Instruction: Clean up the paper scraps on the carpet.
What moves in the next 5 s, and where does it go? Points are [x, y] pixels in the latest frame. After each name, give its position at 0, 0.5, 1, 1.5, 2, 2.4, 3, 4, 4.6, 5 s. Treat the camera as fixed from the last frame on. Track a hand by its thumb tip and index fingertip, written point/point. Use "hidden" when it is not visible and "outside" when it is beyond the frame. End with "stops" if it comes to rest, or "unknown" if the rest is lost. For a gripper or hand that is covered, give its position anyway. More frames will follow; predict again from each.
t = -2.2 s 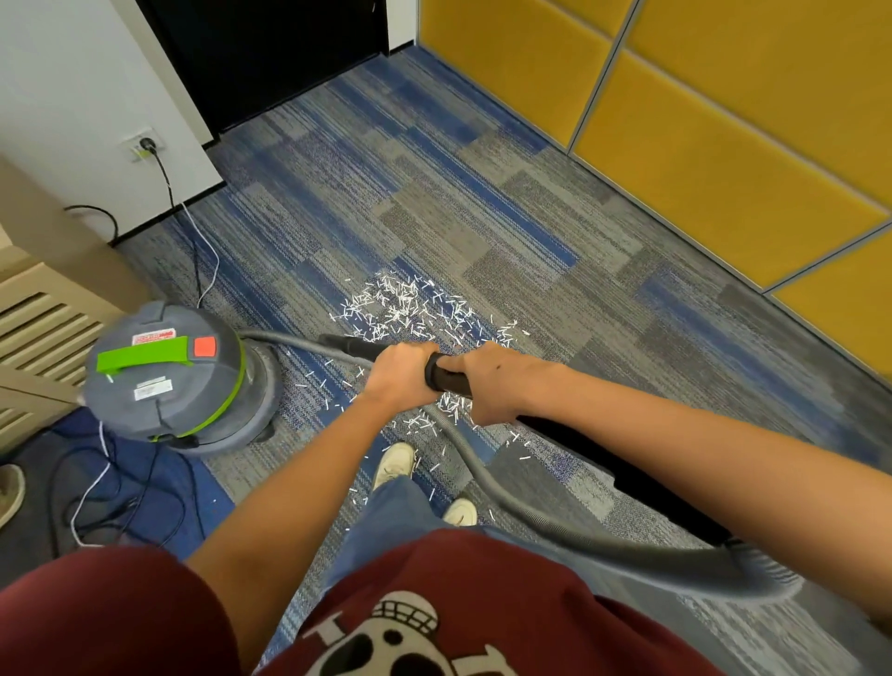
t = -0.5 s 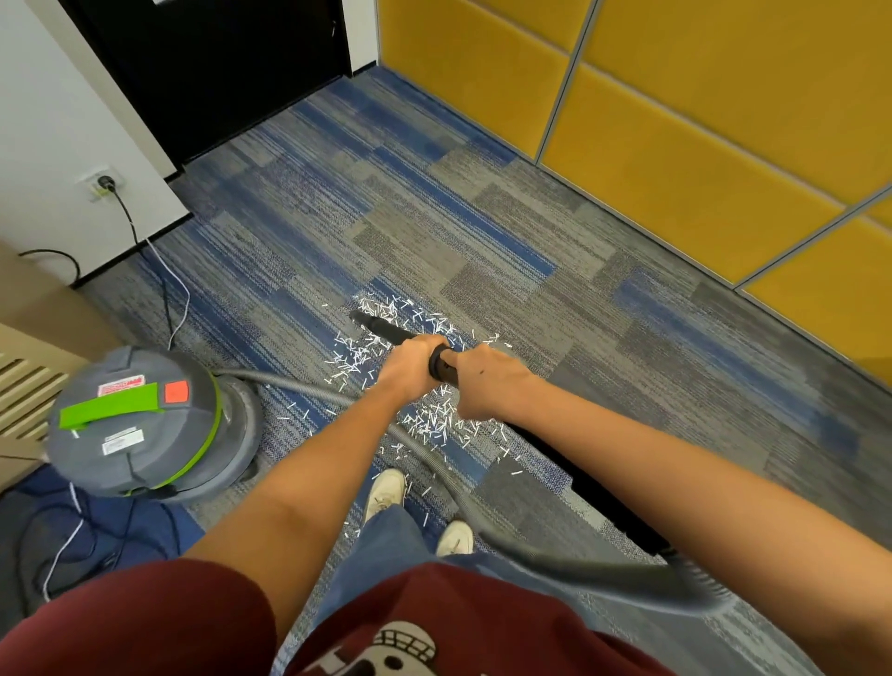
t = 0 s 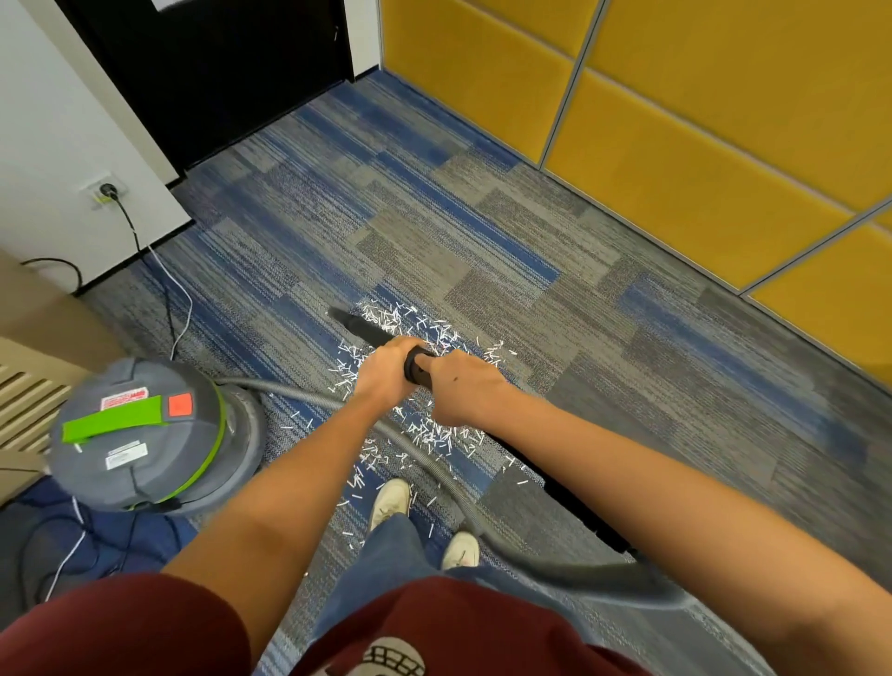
black vacuum wand with gray hose: [425, 371] [440, 354] [480, 356] [468, 381] [495, 393] [463, 414] [480, 412] [517, 411] [484, 470] [475, 502]
left hand: [415, 369]/[423, 345] [428, 358]/[437, 340] [468, 358]/[477, 340] [455, 379]/[462, 365] [482, 388]/[492, 375] [450, 415]/[461, 397] [465, 411]/[478, 392] [509, 409]/[520, 393] [473, 460]/[472, 449] [469, 489]/[466, 470]
right hand: [442, 396]/[422, 364] [455, 376]/[442, 350] [491, 380]/[479, 347] [487, 409]/[471, 378] [515, 421]/[497, 391] [487, 448]/[464, 412] [500, 444]/[482, 409] [528, 441]/[514, 398] [505, 507]/[478, 450] [496, 542]/[471, 481]

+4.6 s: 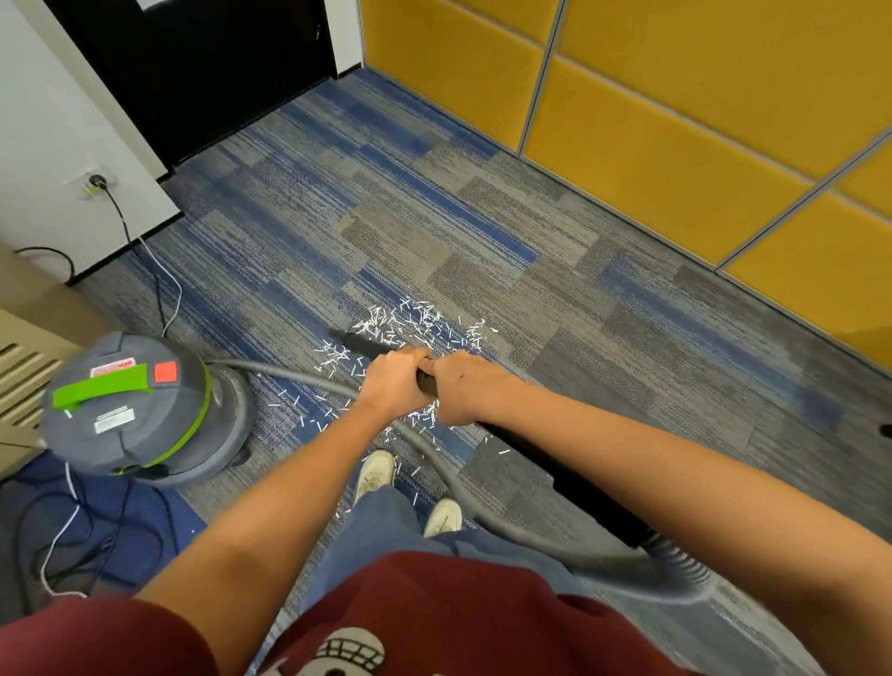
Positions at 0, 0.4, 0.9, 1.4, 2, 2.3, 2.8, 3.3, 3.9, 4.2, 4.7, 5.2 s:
black vacuum wand with gray hose: [431, 383] [422, 410] [414, 422] [373, 442] [437, 489] [451, 526] [378, 506] [355, 504] [332, 502] [316, 499] [318, 526] [364, 577]
left hand: [423, 381]/[425, 373] [419, 405]/[418, 391] [411, 418]/[414, 396] [373, 431]/[374, 413] [424, 481]/[413, 457] [436, 518]/[431, 490] [364, 486]/[366, 468] [342, 494]/[348, 469] [323, 499]/[333, 473] [310, 499]/[319, 473] [317, 520]/[328, 495] [362, 565]/[363, 541]
right hand: [442, 403]/[422, 362] [433, 433]/[415, 387] [430, 448]/[410, 407] [376, 472]/[354, 416] [459, 524]/[412, 485] [469, 566]/[429, 523] [384, 545]/[360, 503] [358, 541]/[334, 502] [333, 541]/[312, 501] [314, 536]/[302, 497] [318, 567]/[309, 515] [372, 633]/[350, 572]

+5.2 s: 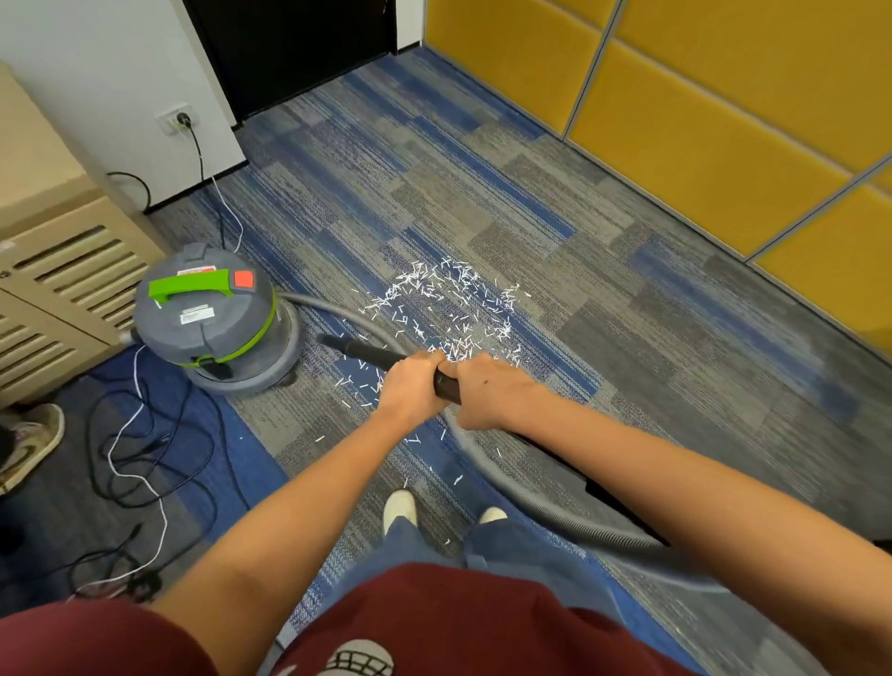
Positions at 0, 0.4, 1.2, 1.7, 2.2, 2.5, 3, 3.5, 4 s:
black vacuum wand with gray hose: [449, 387] [496, 417] [557, 412] [594, 410] [604, 403] [598, 402] [555, 431] [584, 448] [550, 441]
left hand: [442, 390]/[442, 375] [488, 414]/[490, 398] [520, 428]/[502, 403] [551, 429]/[535, 402] [557, 421]/[544, 395] [549, 420]/[540, 392] [536, 442]/[530, 411] [559, 454]/[549, 429] [525, 441]/[512, 414]
right hand: [465, 406]/[443, 373] [513, 441]/[488, 389] [613, 422]/[554, 422] [648, 407]/[578, 406] [661, 405]/[597, 408] [646, 404]/[595, 405] [589, 451]/[549, 417] [623, 470]/[580, 435] [587, 457]/[532, 425]

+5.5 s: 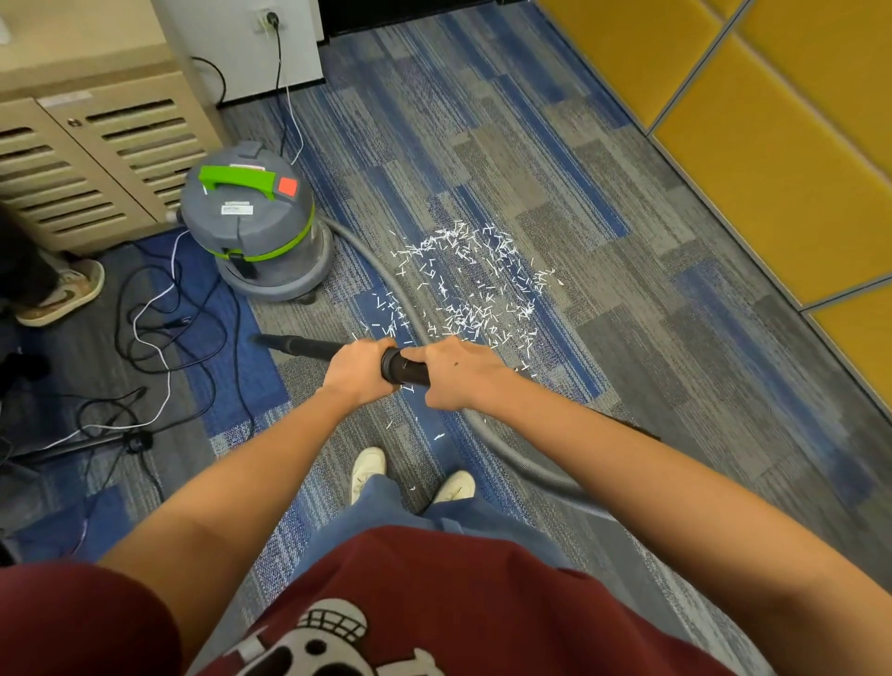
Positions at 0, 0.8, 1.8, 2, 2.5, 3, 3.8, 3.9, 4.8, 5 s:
black vacuum wand with gray hose: [411, 371] [480, 378] [401, 362] [396, 344] [379, 333] [377, 326] [502, 353] [514, 356] [578, 409] [575, 413]
left hand: [394, 381]/[394, 358] [454, 385]/[451, 364] [391, 369]/[390, 350] [387, 358]/[378, 335] [373, 346]/[365, 320] [372, 344]/[363, 323] [477, 361]/[483, 339] [490, 365]/[497, 341] [550, 406]/[557, 387] [543, 411]/[549, 390]
right hand: [430, 385]/[398, 355] [508, 393]/[465, 365] [418, 376]/[394, 354] [417, 352]/[391, 333] [396, 340]/[374, 323] [399, 336]/[367, 320] [525, 364]/[494, 336] [537, 367]/[510, 338] [602, 436]/[574, 391] [605, 440]/[568, 400]

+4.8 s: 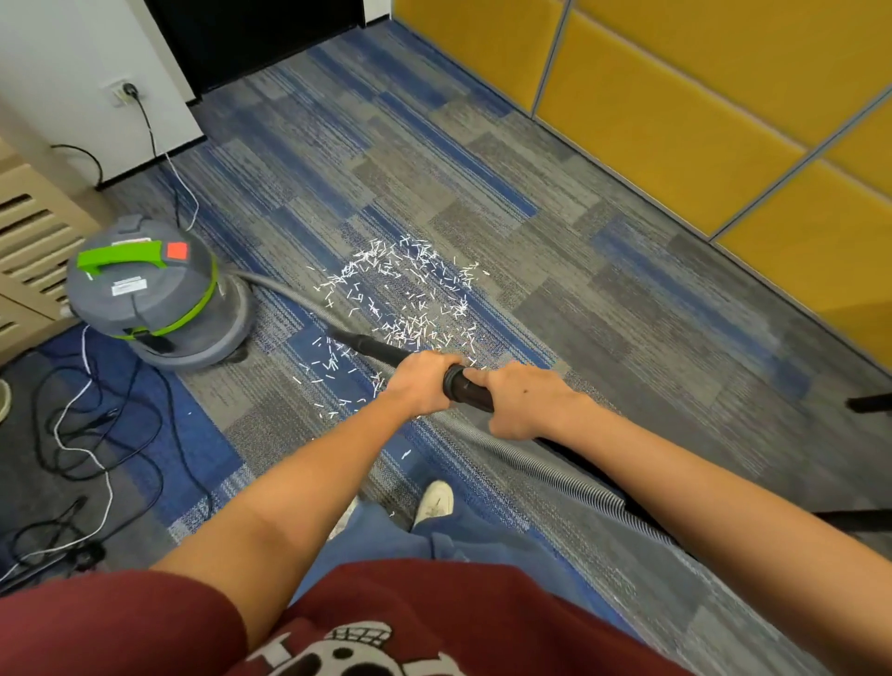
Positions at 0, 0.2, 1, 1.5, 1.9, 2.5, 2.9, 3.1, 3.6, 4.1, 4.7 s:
black vacuum wand with gray hose: [474, 393] [472, 398] [421, 335] [392, 312] [404, 303] [394, 295] [368, 281] [365, 273] [418, 296] [435, 321] [414, 347]
left hand: [454, 397]/[457, 376] [449, 403]/[451, 382] [403, 338]/[420, 308] [379, 316]/[391, 300] [394, 304]/[404, 290] [385, 297]/[395, 284] [356, 279]/[369, 265] [357, 276]/[369, 259] [412, 297]/[420, 284] [426, 320]/[434, 306] [405, 343]/[408, 331]
right hand: [489, 413]/[459, 378] [491, 416]/[454, 387] [427, 351]/[415, 315] [392, 331]/[387, 300] [406, 313]/[395, 284] [396, 306]/[382, 274] [370, 287]/[354, 266] [367, 278]/[352, 257] [419, 307]/[404, 279] [441, 331]/[422, 297] [422, 365]/[400, 323]

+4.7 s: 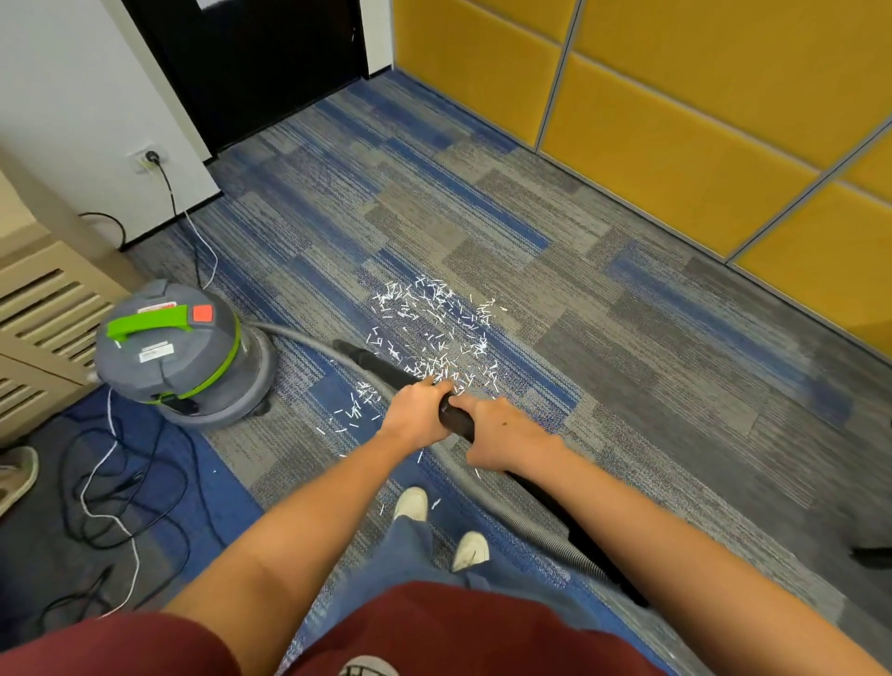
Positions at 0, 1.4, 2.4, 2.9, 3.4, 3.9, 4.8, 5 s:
black vacuum wand with gray hose: [460, 421] [485, 447] [443, 424] [437, 413] [410, 412] [417, 400] [451, 437] [442, 439]
left hand: [448, 414]/[449, 400] [464, 434]/[463, 413] [432, 425]/[438, 406] [418, 409]/[428, 390] [398, 413]/[407, 396] [409, 402]/[414, 383] [439, 429]/[441, 406] [432, 437]/[433, 420]
right hand: [475, 448]/[446, 400] [503, 483]/[463, 427] [451, 449]/[423, 411] [449, 438]/[417, 407] [420, 433]/[392, 405] [426, 421]/[401, 392] [468, 468]/[434, 427] [456, 467]/[425, 428]

